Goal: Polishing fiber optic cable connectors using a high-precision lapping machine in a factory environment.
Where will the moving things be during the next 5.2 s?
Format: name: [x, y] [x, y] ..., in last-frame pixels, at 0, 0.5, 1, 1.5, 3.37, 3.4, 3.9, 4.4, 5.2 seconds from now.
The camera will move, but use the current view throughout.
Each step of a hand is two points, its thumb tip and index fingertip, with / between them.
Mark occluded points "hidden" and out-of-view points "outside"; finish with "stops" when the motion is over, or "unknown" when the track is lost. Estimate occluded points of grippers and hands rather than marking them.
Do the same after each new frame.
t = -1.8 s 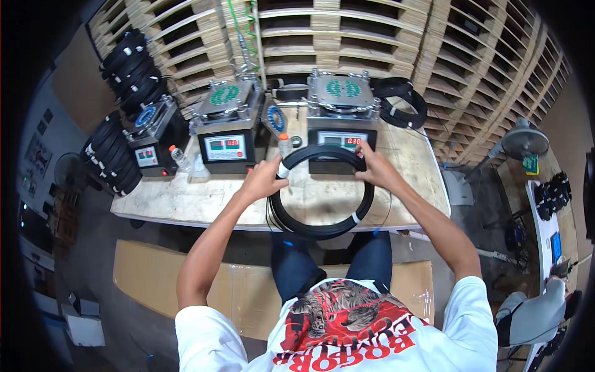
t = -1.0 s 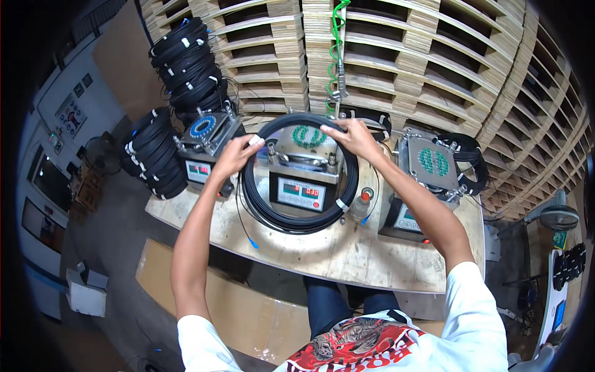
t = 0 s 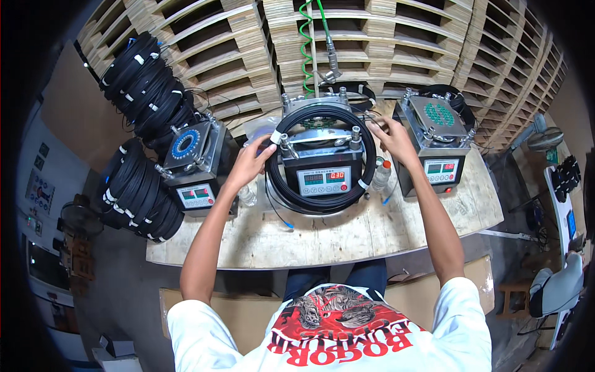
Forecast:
left hand: [275, 148]/[273, 146] [268, 174]/[266, 182] [294, 173]/[300, 183] [297, 172]/[310, 184] [257, 121]/[257, 113] [257, 119]/[259, 111] [293, 88]/[293, 88] [301, 93]/[302, 96] [296, 96]/[298, 97]
right hand: [370, 126]/[372, 125] [367, 163]/[365, 174] [355, 153]/[357, 160] [361, 152]/[358, 162] [348, 89]/[352, 84] [347, 88]/[350, 83] [325, 90]/[329, 87] [331, 101]/[332, 100] [328, 107]/[328, 107]

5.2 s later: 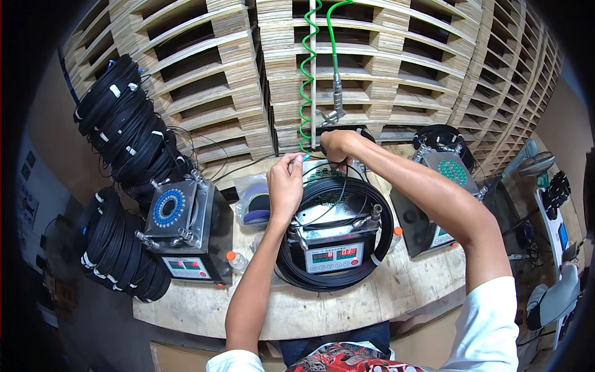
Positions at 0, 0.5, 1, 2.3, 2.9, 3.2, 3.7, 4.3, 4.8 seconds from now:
left hand: [300, 157]/[302, 157] [298, 154]/[298, 158] [316, 166]/[308, 166] [313, 169]/[310, 168] [274, 187]/[277, 187] [273, 209]/[281, 206] [285, 196]/[282, 186] [284, 199]/[283, 192] [281, 201]/[282, 195]
right hand: [335, 167]/[335, 167] [329, 162]/[337, 165] [350, 177]/[342, 168] [354, 182]/[342, 174] [348, 192]/[338, 175] [347, 193]/[338, 175] [358, 193]/[350, 174] [370, 177]/[364, 177] [376, 181]/[374, 188]

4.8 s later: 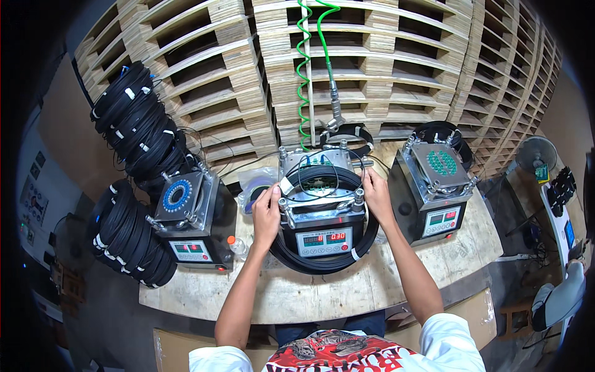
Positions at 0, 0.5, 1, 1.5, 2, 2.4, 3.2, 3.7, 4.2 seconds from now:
left hand: [276, 188]/[278, 184] [308, 143]/[309, 146] [309, 146]/[314, 152] [308, 146]/[314, 151] [306, 147]/[310, 153] [304, 149]/[308, 154] [285, 126]/[305, 136] [273, 141]/[274, 144] [276, 142]/[280, 152]
right hand: [365, 171]/[363, 178] [328, 146]/[340, 146] [341, 139]/[346, 148] [347, 134]/[343, 132] [345, 138]/[340, 134] [342, 137]/[339, 139] [357, 159]/[355, 140] [354, 159]/[353, 147] [357, 159]/[352, 147]

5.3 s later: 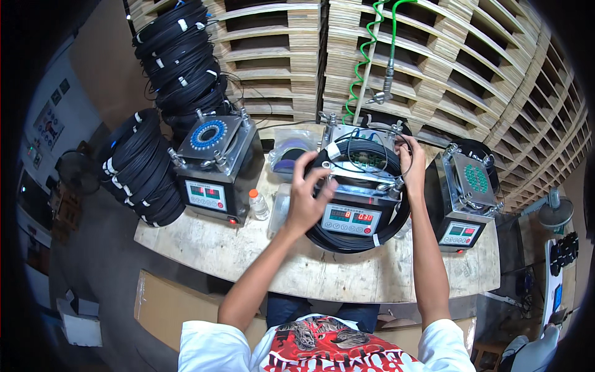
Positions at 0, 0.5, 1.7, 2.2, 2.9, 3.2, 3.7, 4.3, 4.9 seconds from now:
left hand: [334, 178]/[327, 170] [313, 177]/[313, 170] [309, 178]/[304, 179] [309, 174]/[303, 152] [307, 174]/[307, 153] [308, 174]/[308, 153] [307, 173]/[308, 157] [308, 173]/[310, 158] [306, 173]/[300, 158]
right hand: [401, 146]/[399, 138] [401, 144]/[398, 137] [407, 151]/[407, 145] [379, 202]/[389, 193] [408, 194]/[410, 192] [405, 192]/[406, 193] [396, 200]/[408, 196] [365, 229]/[370, 220] [403, 203]/[409, 202]

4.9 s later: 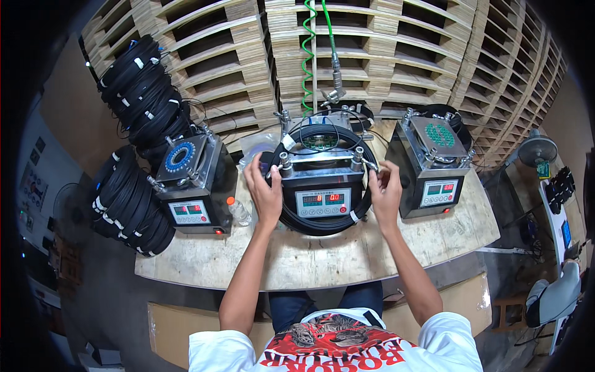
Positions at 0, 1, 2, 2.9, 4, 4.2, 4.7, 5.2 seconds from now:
left hand: [272, 167]/[264, 155] [280, 110]/[284, 122] [292, 109]/[280, 109] [293, 111]/[276, 108] [292, 111]/[272, 105] [293, 110]/[270, 103] [286, 102]/[269, 107] [281, 110]/[276, 112]
right hand: [371, 173]/[376, 171] [353, 105]/[351, 108] [347, 114]/[347, 107] [349, 118]/[352, 113] [351, 116]/[352, 109] [349, 113]/[352, 106] stops

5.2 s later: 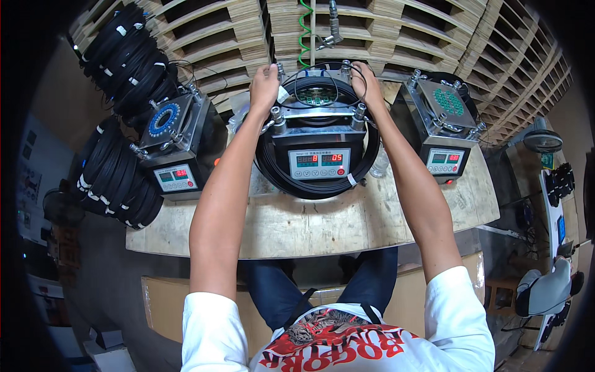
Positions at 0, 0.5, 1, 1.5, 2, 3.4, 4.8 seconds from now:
left hand: [274, 65]/[268, 68] [273, 60]/[268, 69] [275, 60]/[266, 73] [278, 59]/[270, 72] [271, 58]/[273, 73] [270, 64]/[275, 75] [270, 129]/[258, 132]
right hand: [350, 67]/[353, 62] [348, 64]/[350, 61] [346, 68]/[350, 59] [348, 70]/[352, 60] [353, 61]/[352, 64] [350, 61]/[351, 71] [367, 122]/[372, 124]

